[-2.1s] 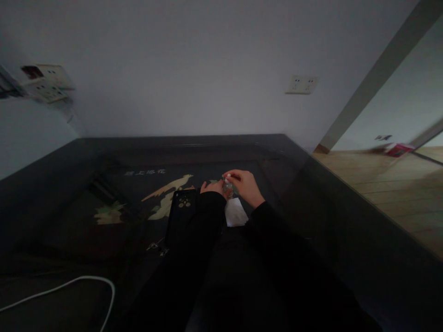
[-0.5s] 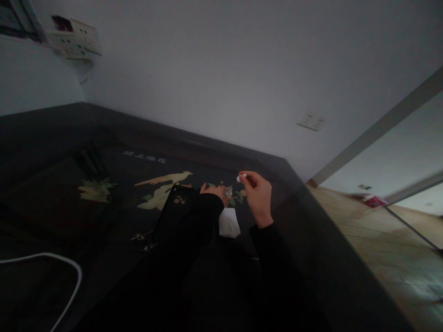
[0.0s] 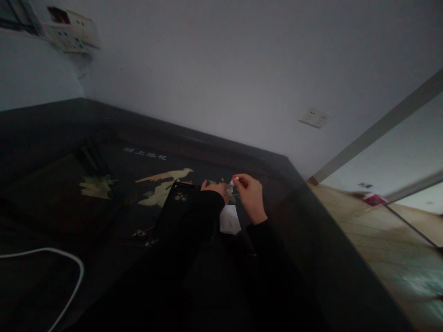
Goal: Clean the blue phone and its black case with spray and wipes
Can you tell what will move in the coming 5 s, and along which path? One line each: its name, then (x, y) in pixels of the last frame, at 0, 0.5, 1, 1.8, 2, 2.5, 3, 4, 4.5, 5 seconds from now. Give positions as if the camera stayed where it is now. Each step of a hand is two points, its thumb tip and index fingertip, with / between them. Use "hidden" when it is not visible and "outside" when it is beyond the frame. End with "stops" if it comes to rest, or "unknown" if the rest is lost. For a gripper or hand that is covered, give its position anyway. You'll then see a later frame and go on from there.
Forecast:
folded white wipe: (230, 219) (230, 219) (228, 220) (233, 231) (220, 249) (217, 252) (218, 255) (222, 255) (225, 232) (212, 230)
dark blue phone: (174, 210) (174, 210) (174, 210) (174, 210) (174, 210) (174, 210) (174, 210) (166, 206) (201, 239) (209, 251)
left hand: (229, 195)/(225, 190) (230, 195)/(225, 189) (230, 198)/(224, 183) (223, 223)/(225, 213) (212, 239)/(212, 229) (207, 239)/(204, 234) (210, 245)/(202, 240) (154, 205)/(157, 196) (191, 238)/(192, 219) (197, 243)/(207, 222)
right hand: (235, 180)/(232, 179) (227, 180)/(234, 184) (229, 214)/(241, 218) (233, 236)/(236, 223) (223, 257)/(224, 241) (226, 254)/(219, 243) (224, 262)/(219, 246) (223, 259)/(219, 251) (225, 240)/(223, 234) (206, 234)/(205, 230)

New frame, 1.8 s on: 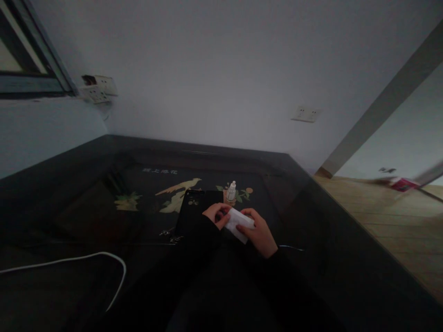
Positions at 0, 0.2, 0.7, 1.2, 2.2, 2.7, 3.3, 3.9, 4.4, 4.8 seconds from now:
folded white wipe: (239, 224) (230, 239) (227, 241) (228, 243) (231, 242) (230, 222) (220, 223) (218, 224) (217, 240) (217, 251)
dark blue phone: (190, 213) (190, 213) (190, 213) (190, 213) (182, 211) (214, 234) (220, 240) (217, 243) (214, 241) (212, 238)
left hand: (228, 216)/(230, 209) (220, 229)/(221, 223) (217, 229)/(215, 227) (219, 233)/(213, 232) (172, 210)/(174, 203) (205, 232)/(204, 218) (208, 232)/(216, 218) (206, 230)/(212, 216) (202, 225)/(213, 219) (198, 227)/(219, 228)
right hand: (237, 226)/(240, 216) (231, 241)/(231, 231) (231, 237)/(227, 232) (230, 242)/(226, 234) (230, 241)/(227, 238) (227, 224)/(227, 221) (214, 223)/(214, 222) (212, 228)/(212, 224) (209, 243)/(208, 239) (209, 254)/(208, 249)

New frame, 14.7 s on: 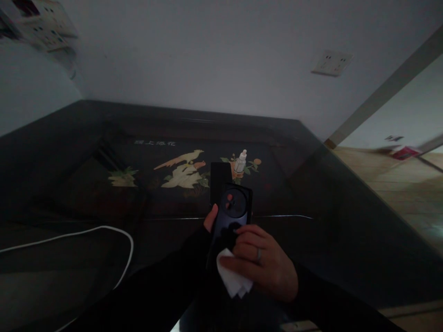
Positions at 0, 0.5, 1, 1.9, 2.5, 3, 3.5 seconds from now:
folded white wipe: (233, 274) (237, 241) (246, 197) (246, 199) (249, 198) (234, 213) (231, 231)
right hand: (233, 259)/(223, 257) (238, 236)/(228, 233) (247, 197)/(239, 192) (250, 200)/(240, 192) (252, 201)/(241, 194) (237, 213)/(225, 207) (235, 224)/(224, 220)

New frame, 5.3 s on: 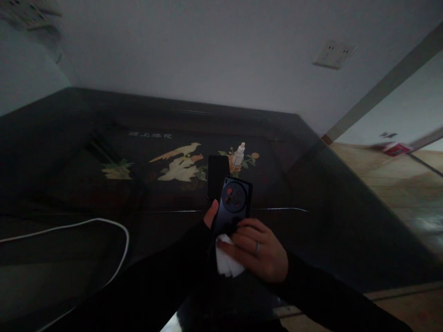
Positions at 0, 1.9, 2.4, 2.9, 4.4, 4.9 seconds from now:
folded white wipe: (229, 256) (240, 248) (243, 236) (247, 193) (235, 199) (241, 191)
right hand: (233, 248)/(220, 243) (242, 242)/(237, 242) (248, 227)/(240, 227) (254, 192)/(246, 190) (242, 196)/(231, 189) (244, 197)/(236, 191)

